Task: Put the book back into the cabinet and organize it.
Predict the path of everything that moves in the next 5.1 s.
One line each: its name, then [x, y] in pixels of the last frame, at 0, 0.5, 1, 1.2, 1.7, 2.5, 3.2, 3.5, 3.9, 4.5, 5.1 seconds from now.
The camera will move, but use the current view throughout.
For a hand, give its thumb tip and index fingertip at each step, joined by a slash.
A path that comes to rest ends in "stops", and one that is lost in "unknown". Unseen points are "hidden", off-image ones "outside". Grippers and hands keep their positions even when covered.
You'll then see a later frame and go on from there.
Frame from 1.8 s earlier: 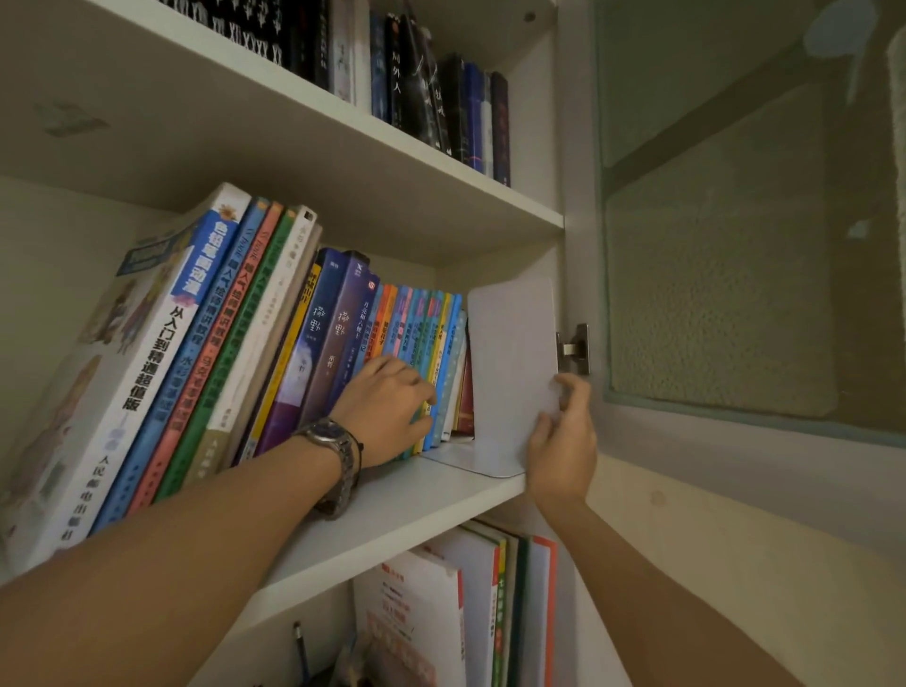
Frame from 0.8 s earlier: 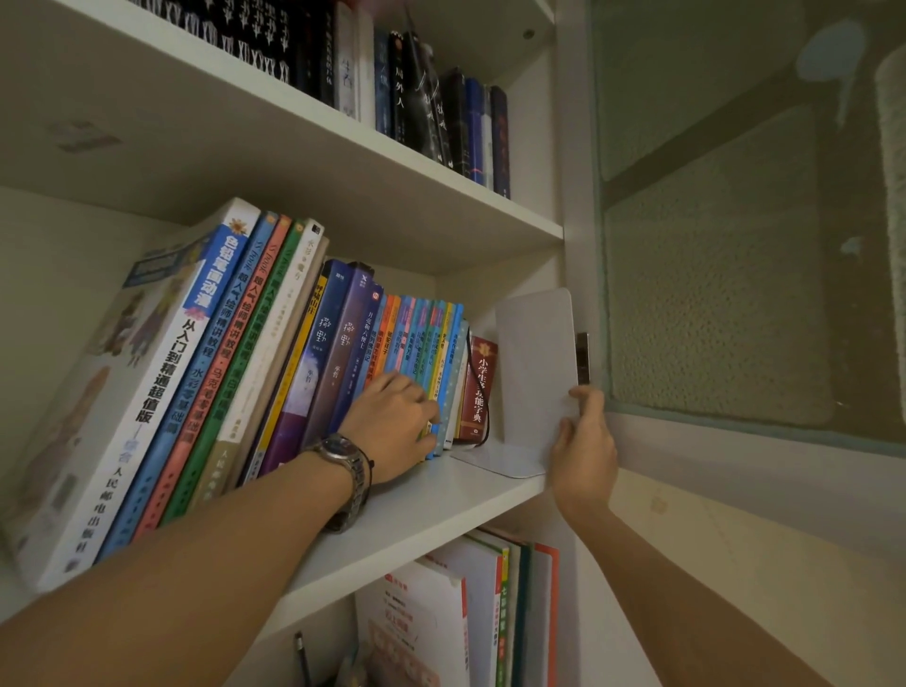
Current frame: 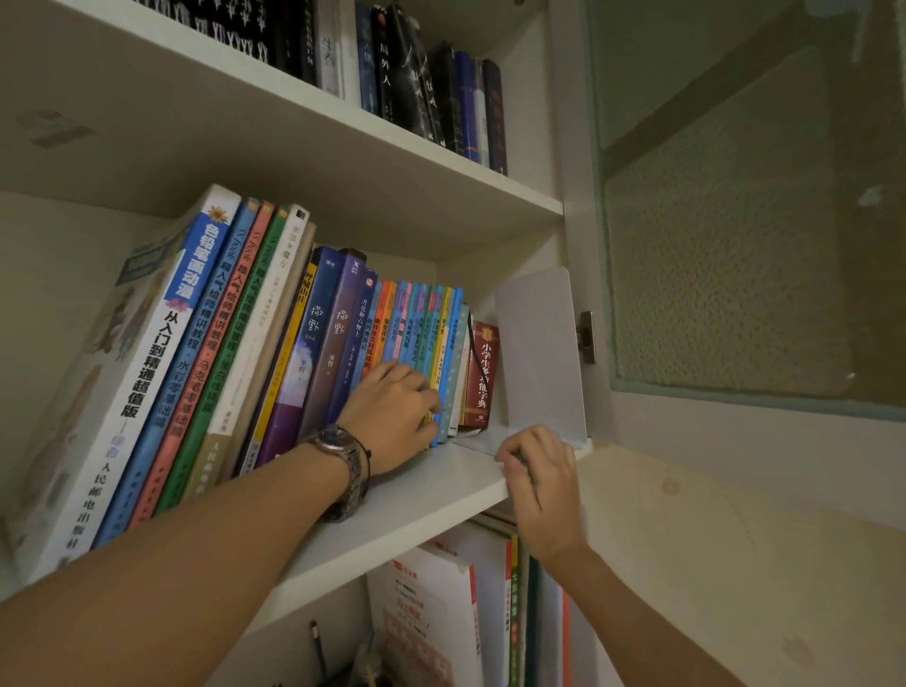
bunch of tall drawing books: [173, 375] [173, 375] [173, 375] [198, 332] [152, 306] [22, 419] hidden hidden hidden hidden hidden
row of small colorful books: [403, 351] [388, 352] [401, 391] [394, 390] [369, 389] [315, 345] stops
gray-blue dotted notebook: hidden [463, 380] [463, 380] [463, 380] [463, 380] [463, 380] [453, 395] [447, 392] [436, 361] [419, 356] [419, 356]
tall beige book: [276, 343] [276, 343] [276, 343] [284, 314] [232, 297] [55, 345] hidden hidden hidden hidden hidden
left hand: [449, 412]/[453, 395] [470, 345]/[473, 324] [472, 323]/[469, 295] [470, 323]/[465, 293] [448, 314]/[440, 281] [417, 318]/[439, 299] [472, 366]/[461, 308] [463, 358]/[447, 312] [481, 350]/[471, 308] [481, 383]/[485, 315] [478, 383]/[473, 317]

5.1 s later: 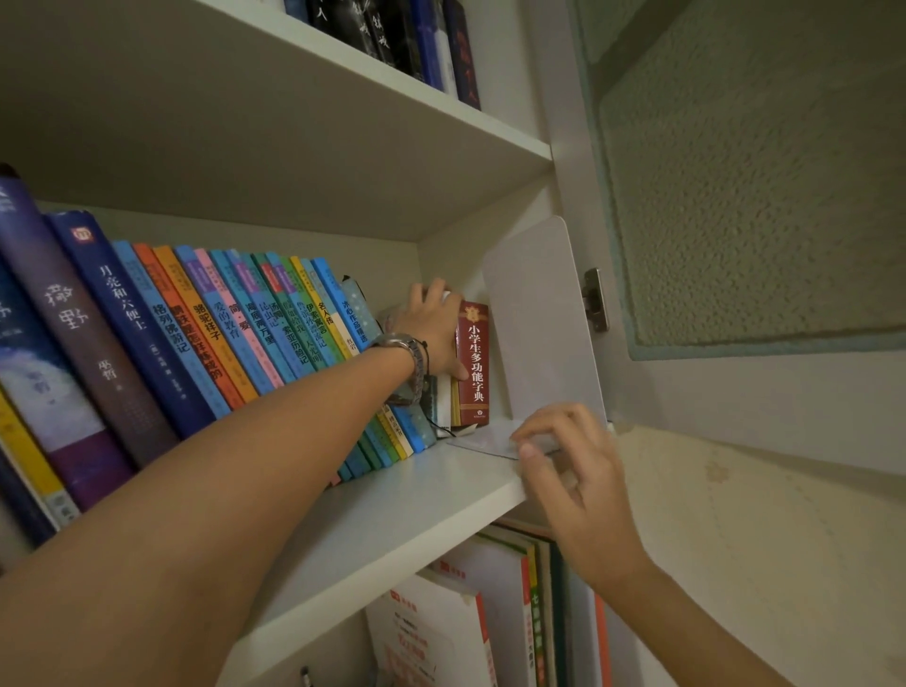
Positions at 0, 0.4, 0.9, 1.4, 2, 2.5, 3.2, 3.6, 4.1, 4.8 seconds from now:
plain white metal bookend: [544, 326] [542, 328] [525, 337] [516, 336] [512, 338] [509, 336] [501, 341] [490, 342] [494, 341] [478, 344]
small red dictionary: [474, 363] [472, 363] [463, 365] [457, 368] stops
left hand: [472, 372]/[459, 295] [468, 372]/[456, 299] [456, 361]/[444, 306] [437, 343]/[429, 302] [433, 322]/[425, 295] [438, 322]/[422, 297] [433, 314]/[417, 293] [447, 314]/[427, 291] [448, 321]/[436, 299] [444, 316]/[436, 299]
right hand: [520, 441]/[508, 441] [540, 426]/[567, 364] [518, 427]/[550, 358] [498, 428]/[539, 362] [495, 430]/[533, 363] [496, 433]/[531, 359] [490, 437]/[520, 366] [494, 434]/[499, 360] [512, 412]/[513, 326] [477, 424]/[488, 329]

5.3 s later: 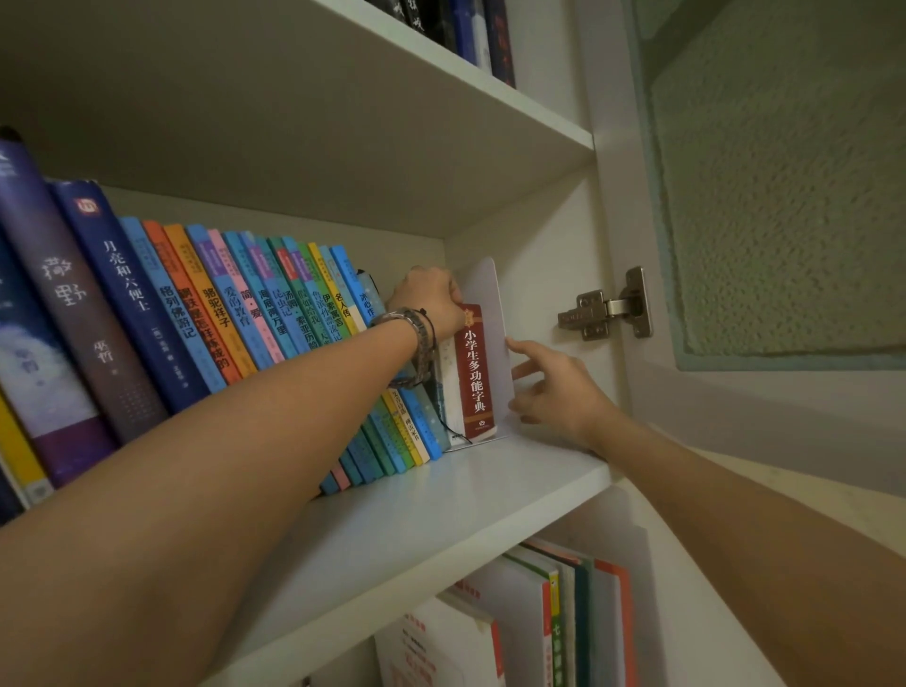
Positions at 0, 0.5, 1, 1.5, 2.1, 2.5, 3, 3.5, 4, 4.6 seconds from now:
left hand: [470, 308]/[459, 299] [470, 308]/[459, 298] [468, 307]/[459, 297] [464, 314]/[462, 288] [358, 379]/[374, 383] [583, 615]/[584, 580] unknown
right hand: [513, 403]/[504, 337] [500, 416]/[496, 344] [489, 410]/[493, 393] [467, 440]/[469, 424] [470, 416]/[483, 411] outside/[742, 674] unknown

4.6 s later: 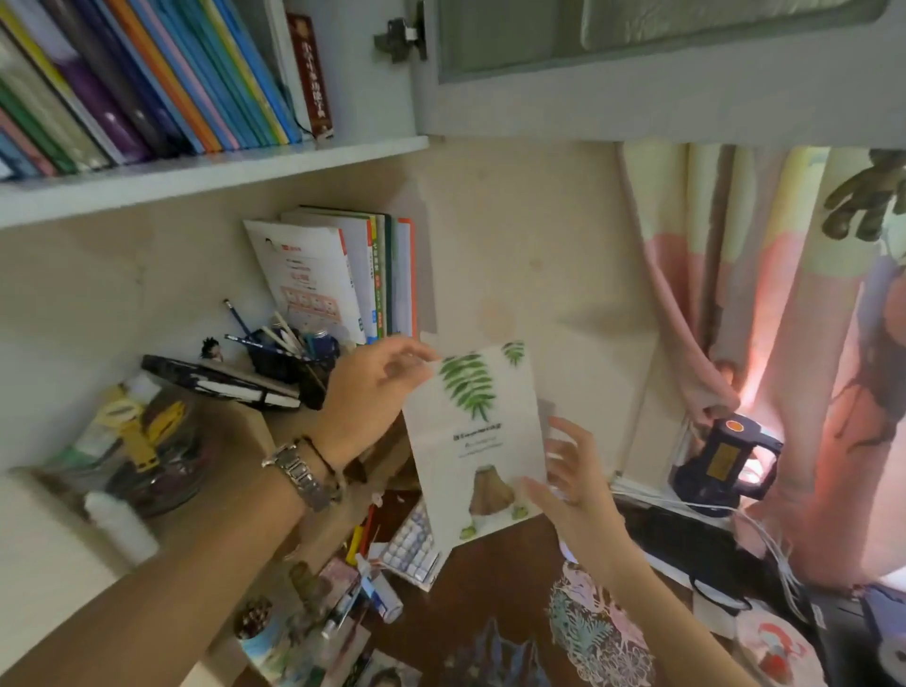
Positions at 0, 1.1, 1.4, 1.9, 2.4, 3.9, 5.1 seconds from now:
leaf-print bookend: [476, 442] outside outside outside outside outside outside
bunch of tall drawing books: [21, 128] [21, 128] outside outside outside outside outside
row of small colorful books: [191, 78] [191, 78] [191, 78] [165, 77] [172, 71] [173, 48] outside
left hand: [430, 366]/[437, 362] [91, 36]/outside [16, 30]/outside outside [17, 39]/outside [91, 44]/outside outside
right hand: [519, 480]/[541, 425] [364, 18]/outside [305, 66]/outside [307, 85]/[330, 13] [304, 87]/[327, 13] [289, 87]/[313, 12] outside

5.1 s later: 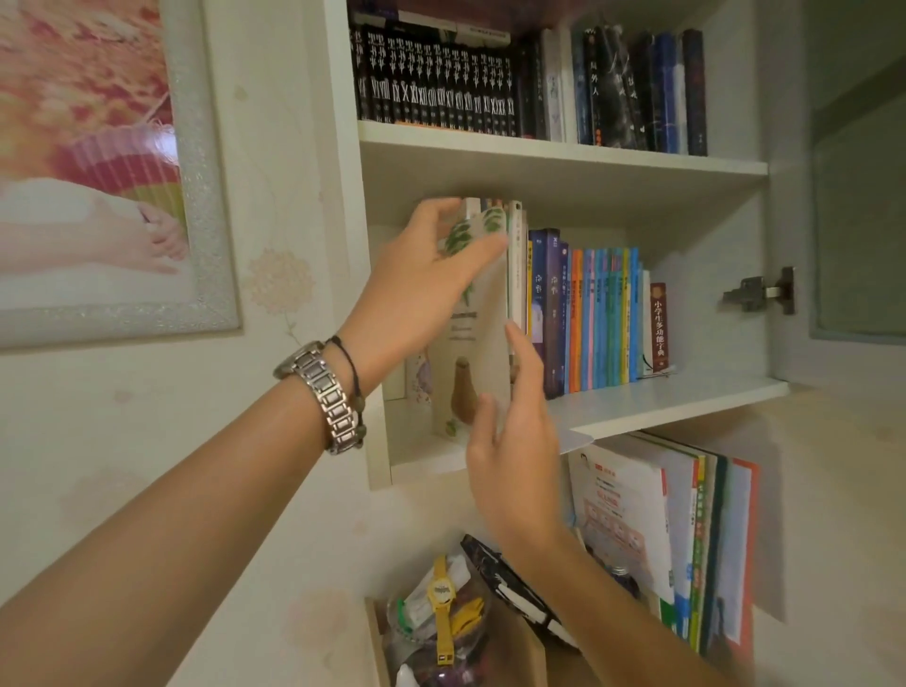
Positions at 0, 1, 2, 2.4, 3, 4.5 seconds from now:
leaf-print bookend: [470, 326] [430, 320] [425, 313] [424, 303] [423, 315] [421, 320]
bunch of tall drawing books: [507, 290] [487, 306] [474, 305] [479, 306] [480, 306] [496, 309]
left hand: [506, 227]/[471, 191] [466, 364]/[436, 310] [441, 394]/[432, 303] [452, 369]/[437, 287] [453, 381]/[426, 288] [503, 429]/[433, 304]
right hand: [479, 392]/[505, 317] [476, 360]/[503, 305] [459, 331]/[483, 266] [461, 335]/[485, 269] [461, 336]/[486, 264] [465, 377]/[514, 307]

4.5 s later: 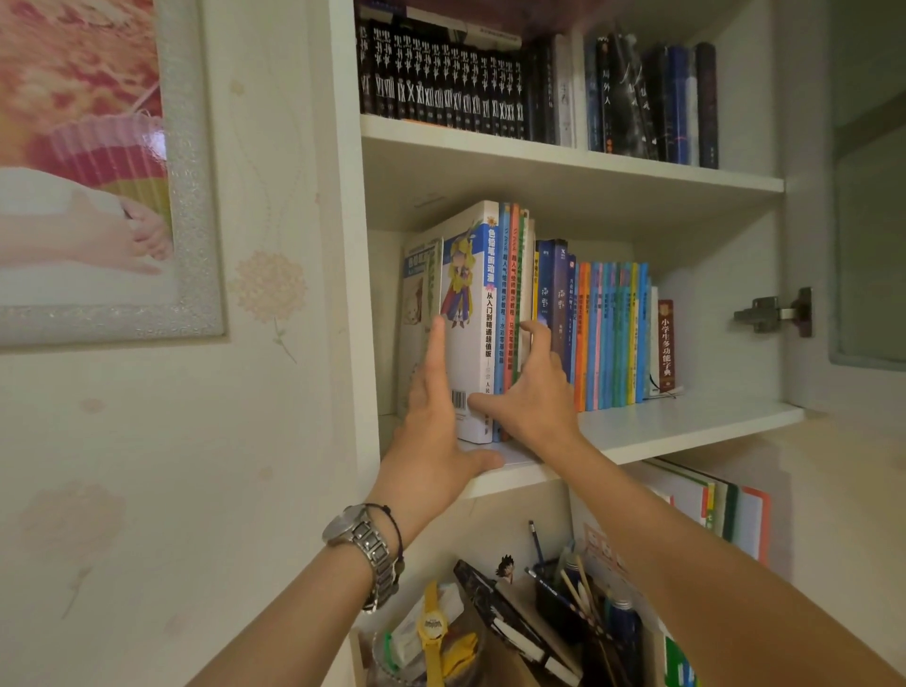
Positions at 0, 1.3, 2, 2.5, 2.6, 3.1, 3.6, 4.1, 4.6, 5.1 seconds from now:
bunch of tall drawing books: [501, 323] [498, 322] [489, 321] [479, 320] [470, 320] stops
tall beige book: hidden [524, 319] [524, 319] [524, 319] [524, 319] [524, 319] [524, 319] [516, 324] [506, 320] [505, 322]
left hand: [508, 455]/[437, 316] [457, 389]/[442, 309] [435, 379]/[440, 319] [436, 384]/[434, 343] [439, 386]/[434, 341] [440, 385]/[432, 335] [437, 372]/[431, 338] [427, 379]/[424, 352] stops
right hand: [466, 394]/[520, 322] [524, 439]/[518, 378] [513, 439]/[506, 375] [487, 439]/[492, 384] [474, 427]/[487, 382] [465, 422]/[490, 329] [458, 416]/[481, 323] [515, 378]/[526, 351] [492, 368]/[500, 347] [499, 438]/[497, 342]

